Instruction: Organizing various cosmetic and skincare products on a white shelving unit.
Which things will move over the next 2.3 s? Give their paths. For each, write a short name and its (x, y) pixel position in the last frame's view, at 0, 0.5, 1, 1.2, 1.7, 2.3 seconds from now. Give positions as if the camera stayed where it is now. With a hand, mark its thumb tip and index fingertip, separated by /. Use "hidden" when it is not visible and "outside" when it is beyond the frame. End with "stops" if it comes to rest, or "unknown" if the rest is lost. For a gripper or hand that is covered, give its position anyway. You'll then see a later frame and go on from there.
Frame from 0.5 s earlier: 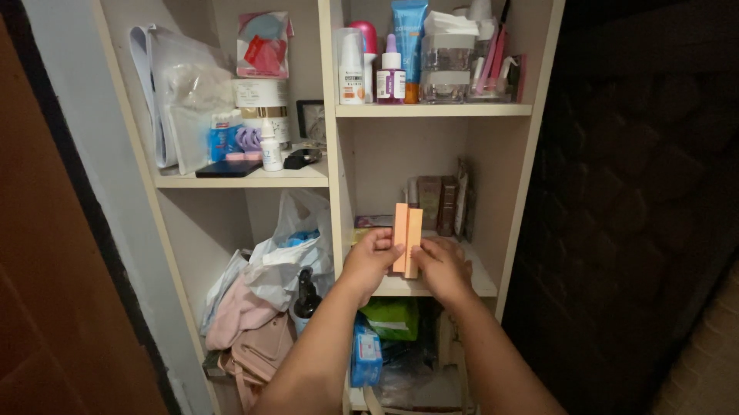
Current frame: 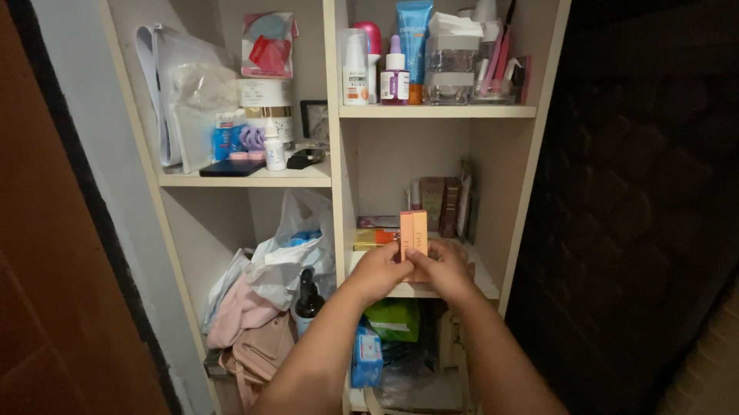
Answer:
pair of peach cosmetic boxes: (413, 240) (435, 228) stops
stack of flat makeup palettes: (373, 234) (374, 217) (380, 212) (373, 219) (366, 182) (357, 197)
left hand: (409, 263)/(412, 258) (395, 234)/(398, 222) (406, 230)/(392, 218) (401, 224)/(396, 220) (386, 195)/(385, 196) (382, 225)/(379, 220)
right hand: (410, 250)/(419, 252) (427, 230)/(422, 234) (434, 227)/(429, 228) stops

